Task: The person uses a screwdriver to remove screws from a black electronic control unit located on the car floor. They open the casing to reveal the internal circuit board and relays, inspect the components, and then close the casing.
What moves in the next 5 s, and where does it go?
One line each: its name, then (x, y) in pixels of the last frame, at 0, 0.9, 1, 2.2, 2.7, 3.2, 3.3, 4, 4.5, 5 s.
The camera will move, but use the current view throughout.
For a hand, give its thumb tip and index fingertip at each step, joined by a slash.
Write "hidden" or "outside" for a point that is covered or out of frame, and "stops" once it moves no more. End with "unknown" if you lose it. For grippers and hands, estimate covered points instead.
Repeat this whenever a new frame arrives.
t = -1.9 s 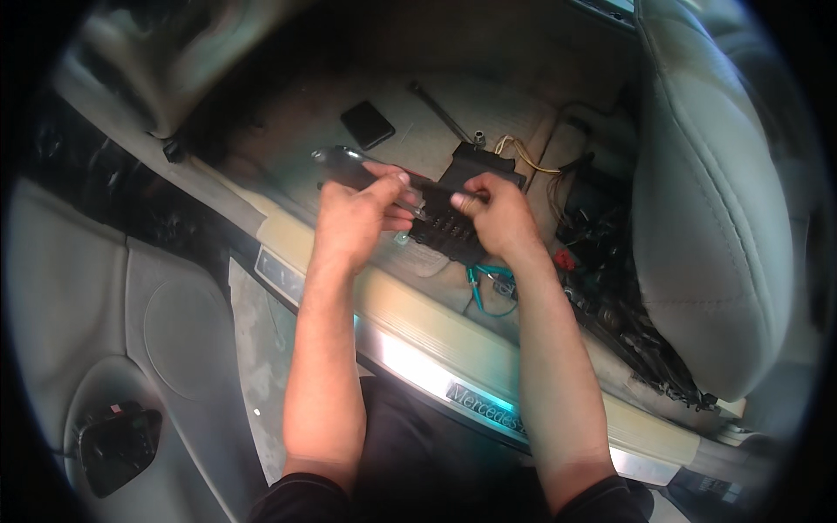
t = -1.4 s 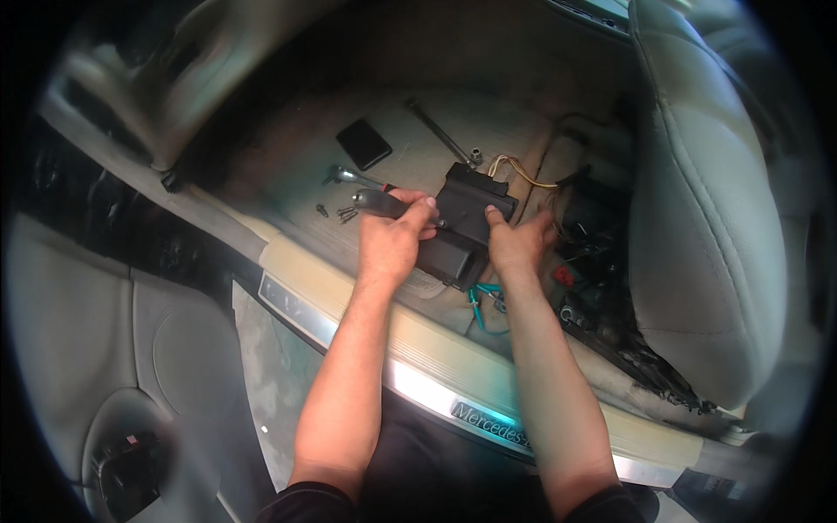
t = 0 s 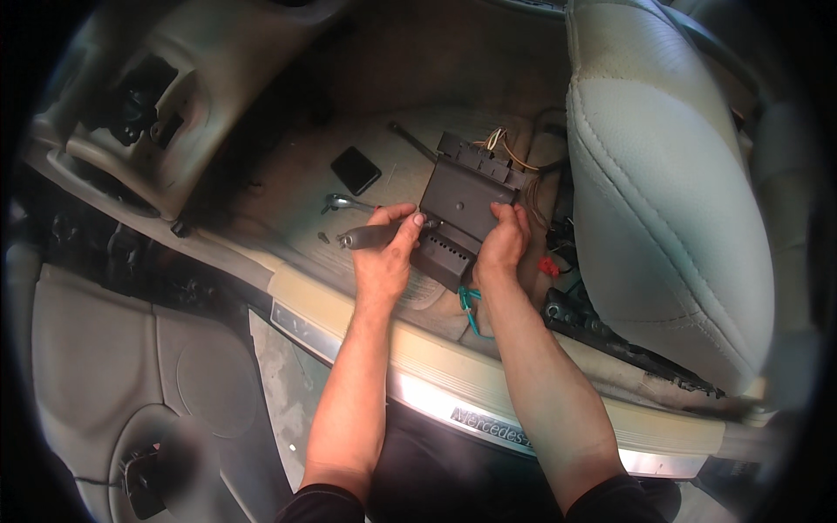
black-handled screwdriver: (385, 234) (392, 240) (392, 240) (297, 221) hidden hidden hidden (516, 488) (539, 496) (560, 502)
small chrome socket bit: (430, 224) (437, 237) (437, 238) hidden hidden outside outside (655, 483) (662, 494) (666, 471)
left hand: (417, 216)/(412, 210) (422, 239)/(417, 217) (420, 239)/(416, 217) (273, 212)/(288, 194) unknown
right hand: (498, 206)/(497, 204) (505, 206)/(497, 203) (506, 206)/(497, 204) (466, 198)/(466, 199) (554, 443)/(528, 450) outside outside (659, 481)/(657, 480) (665, 491)/(661, 492) (667, 470)/(668, 475)

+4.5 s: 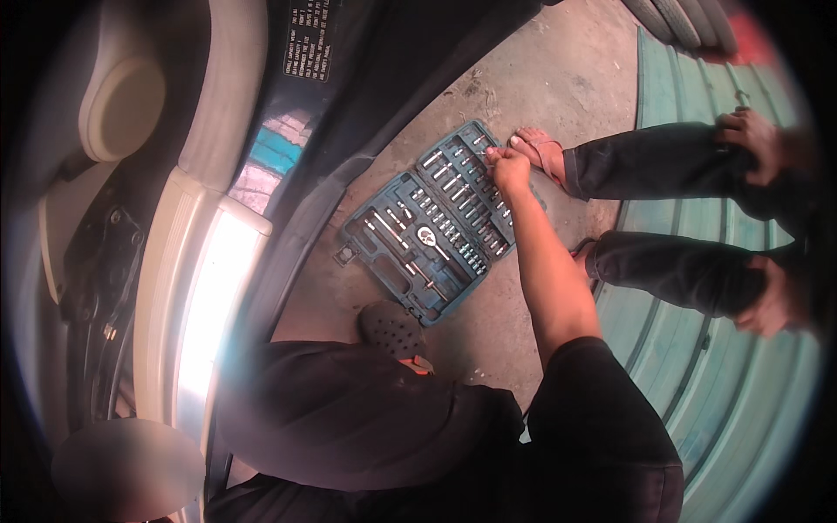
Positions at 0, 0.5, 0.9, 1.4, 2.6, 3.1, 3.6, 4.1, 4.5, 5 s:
small chrome socket bit: (489, 153) (455, 143) (455, 143) hidden hidden hidden hidden hidden hidden hidden
left hand: (143, 514)/(147, 501) outside/(150, 512) outside/(143, 507) outside/(164, 516) (154, 516)/(160, 508) (155, 519)/(154, 505) (157, 520)/(160, 506) stops
right hand: (486, 149)/(485, 155) (450, 142)/(465, 139) (453, 142)/(472, 139) (352, 343)/(340, 354) (358, 341)/(330, 358) (364, 345)/(348, 366) (366, 344)/(355, 367) (367, 343)/(357, 369) (368, 344)/(357, 368) (394, 314)/(389, 319)

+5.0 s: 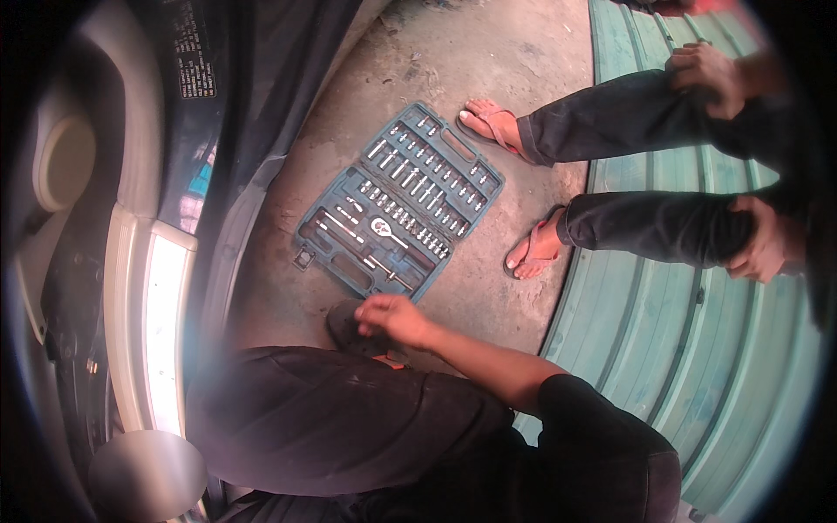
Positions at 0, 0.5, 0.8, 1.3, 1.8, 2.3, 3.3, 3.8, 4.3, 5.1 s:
right hand: (358, 312)/(356, 318) (422, 235)/(422, 224) (416, 223)/(414, 216) (365, 254)/(358, 255) (250, 346)/(233, 359) (301, 334)/(304, 363) (396, 137)/(400, 138) (387, 142)/(409, 136) (357, 207)/(362, 218) (393, 166)/(388, 173)

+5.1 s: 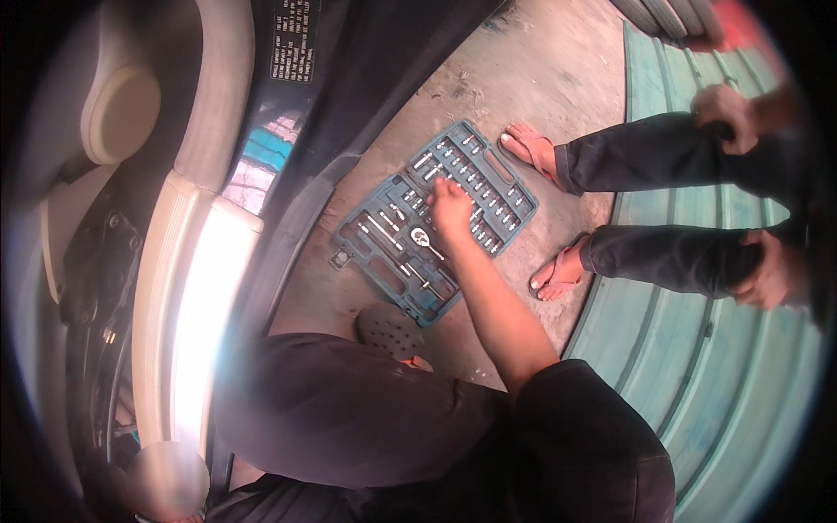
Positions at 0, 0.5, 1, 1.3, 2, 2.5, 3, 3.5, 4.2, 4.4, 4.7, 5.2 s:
black-handled screwdriver: hidden outside (175, 516) (95, 479) (111, 478) (108, 456) (109, 445) (111, 445) (113, 469) (109, 463) (106, 450) (107, 447)
black electronic control unit: hidden hidden (109, 466) (109, 466) (116, 404) (98, 406) (99, 411) (105, 412) (96, 419) stops
small chrome socket bit: (438, 182) (350, 239) (168, 388) (93, 475) hidden hidden (108, 436) (112, 439) hidden hidden hidden hidden
left hand: outside/(163, 510) outside/(183, 522) (177, 503)/(170, 495) unknown
right hand: (438, 179)/(431, 185) (445, 146)/(455, 146) (514, 123)/(525, 104) (82, 468)/(80, 457) (113, 416)/(114, 393) (108, 416)/(95, 395) (104, 419)/(97, 404) (112, 421)/(107, 411) (109, 435)/(102, 421) (110, 433)/(100, 416) stops

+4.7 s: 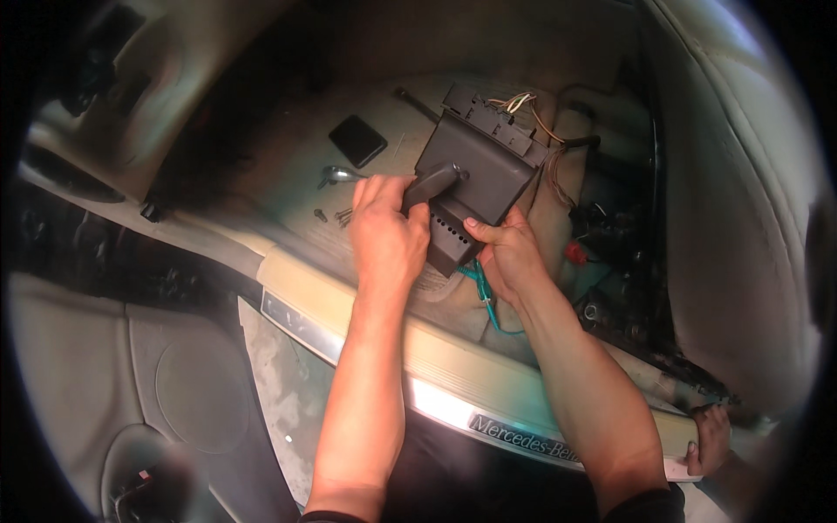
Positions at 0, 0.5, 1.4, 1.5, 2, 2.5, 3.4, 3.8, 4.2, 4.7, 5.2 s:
black-handled screwdriver: (429, 187) (429, 188) (426, 189) (427, 189) (438, 192) (438, 191) (444, 190) (352, 161) (383, 177) (389, 198) (431, 227)
black electronic control unit: (472, 179) (471, 179) (467, 183) (468, 184) (472, 194) (471, 194) (467, 203) (458, 206) stops
small chrome socket bit: hidden hidden hidden hidden hidden hidden (462, 202) (434, 172) (462, 200) (466, 196) (491, 182)
left hand: (415, 203)/(410, 182) (418, 204)/(415, 182) (418, 208)/(412, 186) (418, 207)/(412, 186) (427, 210)/(421, 194) (429, 211)/(421, 197) (456, 201)/(447, 194) (374, 152)/(378, 135) (402, 169)/(412, 158) (398, 205)/(411, 171) (441, 249)/(434, 198)
right hand: (467, 221)/(477, 186) (465, 221)/(475, 187) (463, 224)/(473, 191) (462, 225)/(472, 191) (465, 230)/(473, 198) (464, 231)/(472, 199) (469, 217)/(473, 195) (469, 211)/(468, 202) (472, 210)/(465, 202) (480, 204)/(470, 193) (506, 179)/(494, 157)

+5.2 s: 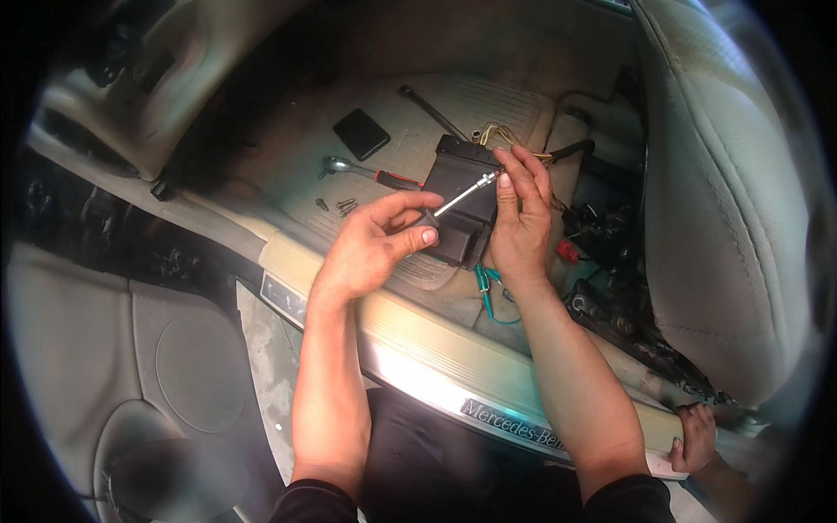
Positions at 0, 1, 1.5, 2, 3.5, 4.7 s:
black-handled screwdriver: (432, 217) (414, 209) (444, 199) (452, 201) (446, 212) (440, 220)
black electronic control unit: (458, 199) (480, 172) (485, 184) (486, 183) (489, 190) (487, 196)
small chrome socket bit: (489, 178) (437, 179) (459, 196) (463, 198) (468, 206) (469, 216)
left hand: (441, 237)/(435, 190) (406, 239)/(424, 189) (410, 228)/(439, 198) (418, 230)/(445, 202) (441, 227)/(429, 217) (444, 217)/(424, 244)
right hand: (503, 176)/(494, 155) (489, 186)/(511, 173) (513, 191)/(518, 180) (530, 174)/(523, 173) (524, 168)/(525, 173) (524, 169)/(521, 176)

